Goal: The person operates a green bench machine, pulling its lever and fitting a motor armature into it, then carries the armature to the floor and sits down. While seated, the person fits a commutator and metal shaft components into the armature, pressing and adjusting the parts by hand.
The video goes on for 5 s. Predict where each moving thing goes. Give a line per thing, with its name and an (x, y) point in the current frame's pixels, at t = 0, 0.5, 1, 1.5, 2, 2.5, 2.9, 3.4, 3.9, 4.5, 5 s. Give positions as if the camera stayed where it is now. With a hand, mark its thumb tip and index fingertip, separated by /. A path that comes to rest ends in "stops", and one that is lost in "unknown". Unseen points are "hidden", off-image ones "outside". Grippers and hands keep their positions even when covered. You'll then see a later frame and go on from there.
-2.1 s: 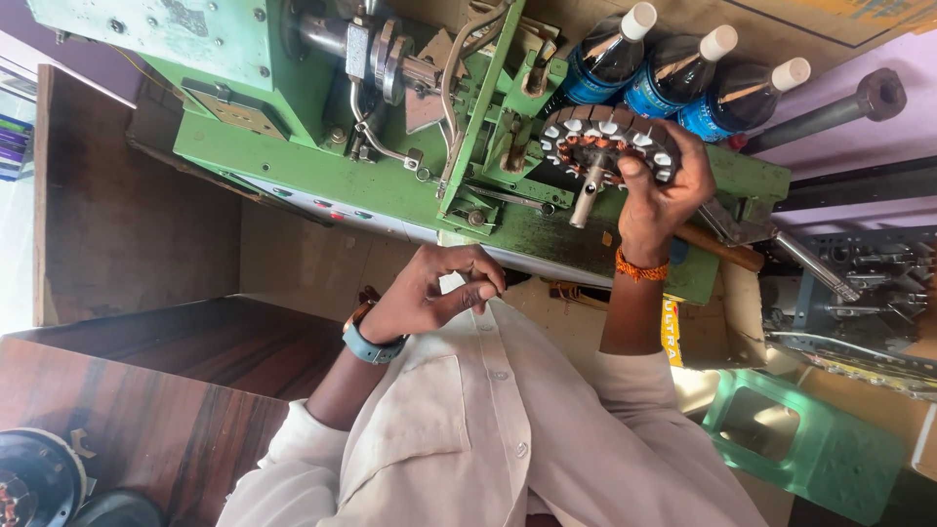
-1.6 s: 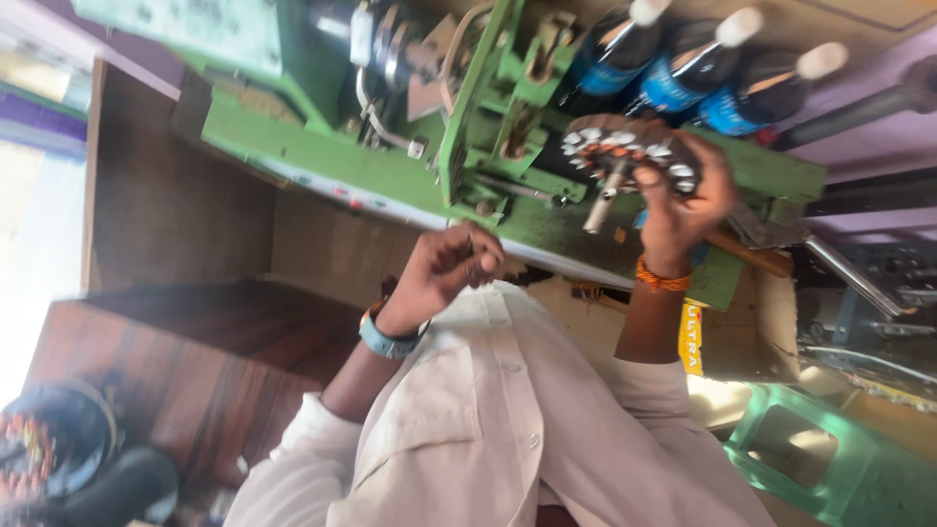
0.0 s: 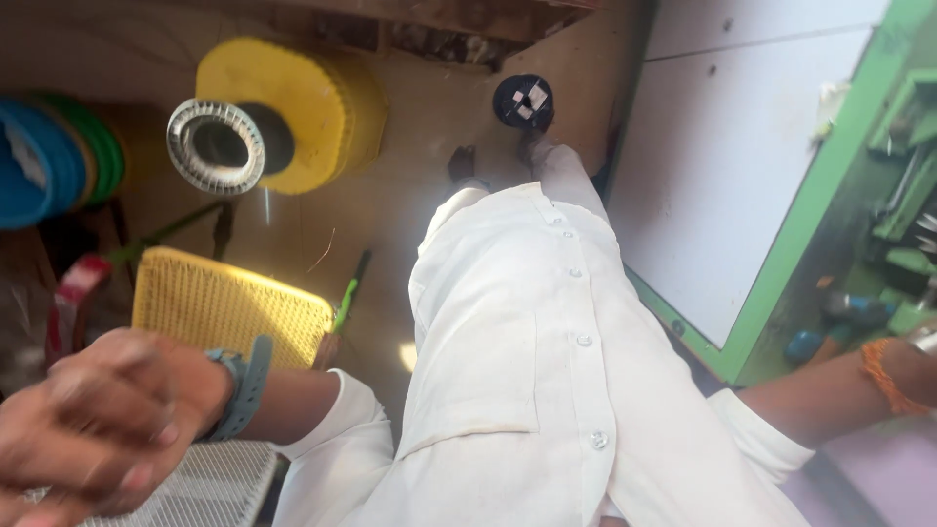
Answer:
copper-wound motor armature with shaft: hidden hidden (658, 180) (326, 239) (221, 155) (217, 148) stops
left hand: (75, 505)/(107, 477) outside outside outside outside outside (50, 267)/(59, 268) (90, 264)/(99, 261) (48, 169)/(60, 171) (258, 249)/(265, 250) (284, 258)/(292, 260)

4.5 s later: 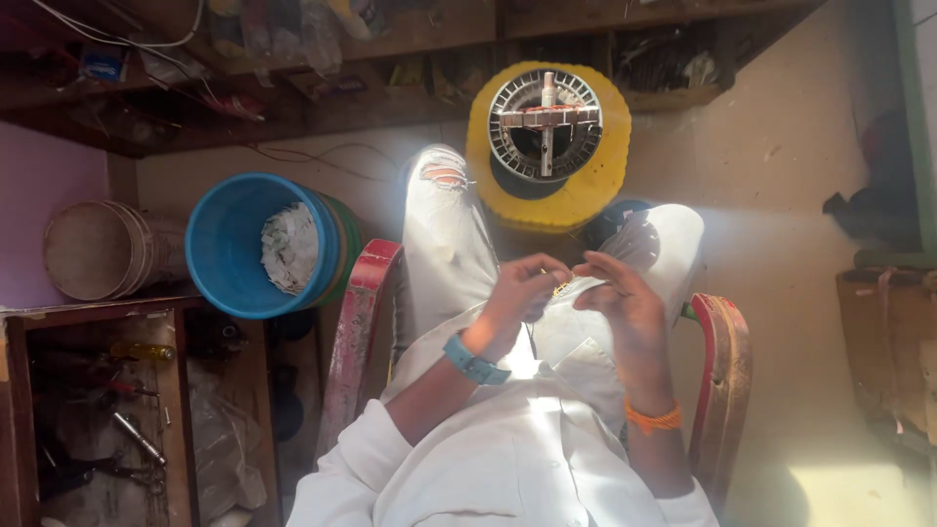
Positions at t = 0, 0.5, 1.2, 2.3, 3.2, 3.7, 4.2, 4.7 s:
copper-wound motor armature with shaft: (548, 117) (548, 117) (558, 114) (573, 106) stops
left hand: (564, 274)/(569, 278) (597, 285)/(602, 292) (534, 128)/(558, 96) (537, 142)/(552, 139) (554, 247)/(557, 265) (568, 237)/(575, 236) (528, 128)/(529, 120) (535, 137)/(533, 130)
right hand: (604, 286)/(591, 259) (638, 265)/(634, 258) (565, 314)/(560, 309) (587, 73)/(581, 85) (574, 245)/(561, 210) (611, 250)/(610, 254) (542, 80)/(544, 70) (536, 70)/(543, 69)

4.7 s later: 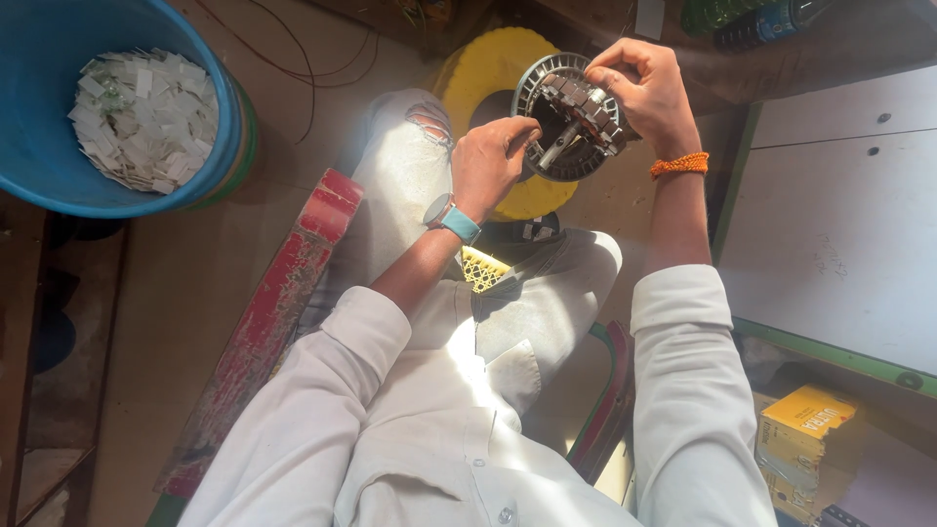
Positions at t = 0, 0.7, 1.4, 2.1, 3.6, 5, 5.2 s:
copper-wound motor armature with shaft: (581, 114) (582, 114) (592, 111) (594, 107) (592, 112) (668, 143) (628, 178)
left hand: (540, 128)/(540, 119) (525, 156)/(542, 145) (546, 108)/(566, 103) (595, 172)/(592, 167) (499, 152)/(513, 120) (589, 257)/(587, 253) (606, 161)/(612, 157)
right hand: (579, 63)/(584, 64) (620, 94)/(593, 81) (625, 83)/(616, 93) (622, 74)/(620, 96) (640, 91)/(617, 85) (711, 184)/(685, 164) (672, 216)/(650, 188)

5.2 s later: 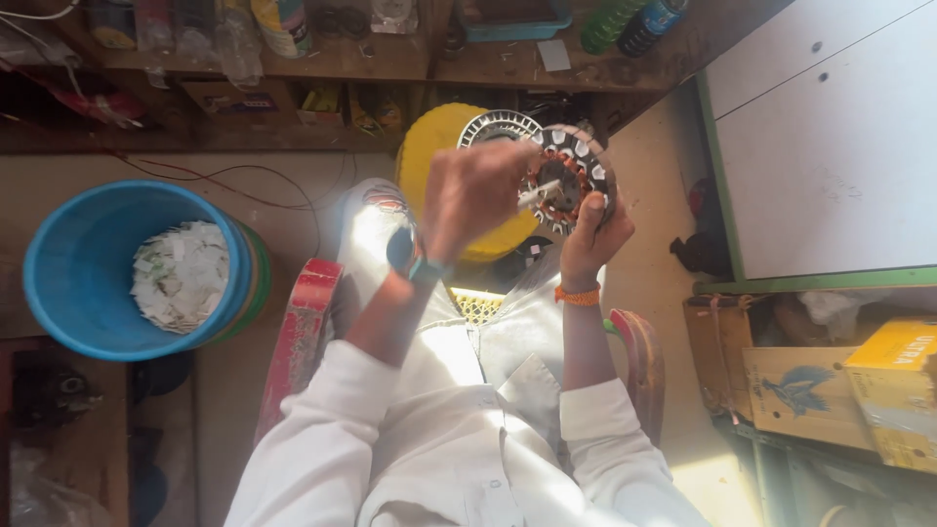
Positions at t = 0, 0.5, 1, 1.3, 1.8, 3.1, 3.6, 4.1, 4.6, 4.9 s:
copper-wound motor armature with shaft: (565, 180) (556, 190) (562, 188) (555, 178) (504, 154) (488, 176) stops
left hand: (525, 172)/(526, 167) (513, 227)/(522, 222) (540, 243)/(541, 246) (535, 243)/(544, 244) (485, 207)/(484, 204) (477, 189)/(478, 158) (498, 164)/(496, 160) (486, 164)/(485, 164) (494, 163)/(484, 162) (499, 163)/(488, 159)
right hand: (599, 194)/(583, 181) (589, 208)/(580, 196) (597, 206)/(581, 207) (588, 191)/(573, 184) (497, 147)/(510, 138) (532, 167)/(530, 168) (524, 150)/(528, 150) (519, 197)/(521, 203) (510, 196)/(511, 204) (502, 201)/(503, 210)

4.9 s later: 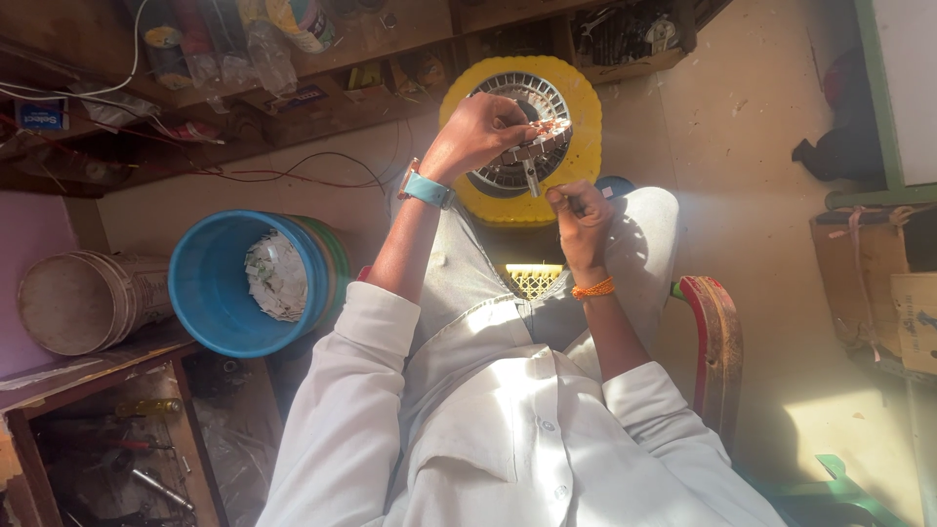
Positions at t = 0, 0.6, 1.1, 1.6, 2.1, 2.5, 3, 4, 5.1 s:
left hand: (539, 133)/(528, 126) (531, 129)/(524, 125) (524, 169)/(539, 124) (514, 155)/(543, 116) (487, 211)/(490, 199) (515, 201)/(545, 186) (531, 174)/(534, 167) (537, 153)/(512, 133) (543, 153)/(547, 116)
right hand: (544, 178)/(548, 186) (539, 194)/(544, 196) (530, 210)/(521, 210) (514, 239)/(514, 216) (531, 171)/(531, 152) (533, 172)/(526, 166) (574, 149)/(578, 150) (611, 70)/(609, 75) (556, 201)/(554, 195)

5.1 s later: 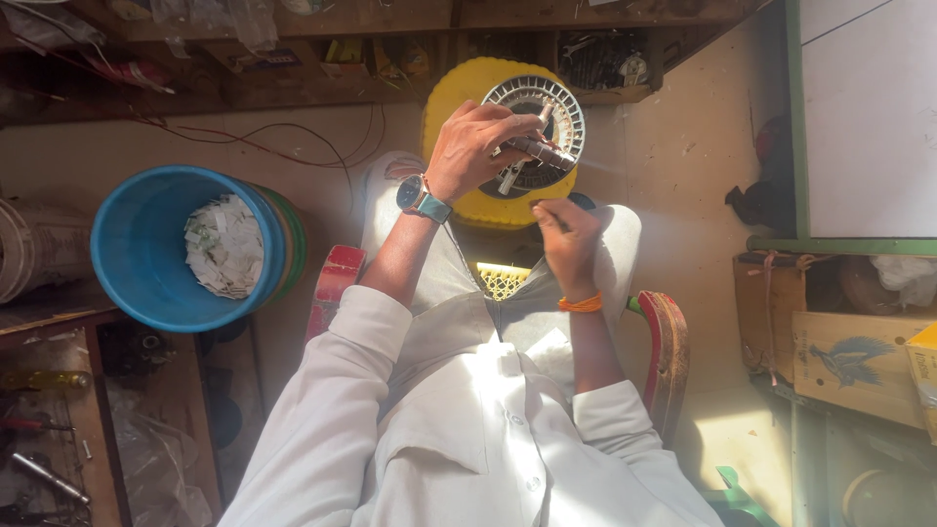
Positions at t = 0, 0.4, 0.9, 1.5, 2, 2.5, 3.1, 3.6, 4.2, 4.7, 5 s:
left hand: (528, 157)/(539, 121) (522, 161)/(540, 113) (504, 200)/(521, 190) (512, 159)/(485, 142) (522, 166)/(526, 136) (529, 160)/(545, 121) (517, 193)/(519, 187) (518, 152)/(517, 150) (530, 159)/(547, 105) (526, 157)/(537, 124) (513, 188)/(542, 178)
right hand: (535, 205)/(533, 199) (527, 217)/(528, 211) (515, 237)/(516, 229) (529, 116)/(524, 113) (575, 119)/(572, 118) (536, 175)/(541, 172) (528, 204)/(533, 194) (538, 100)/(541, 97) (585, 136)/(587, 132) (531, 193)/(531, 189) (522, 197)/(527, 190)

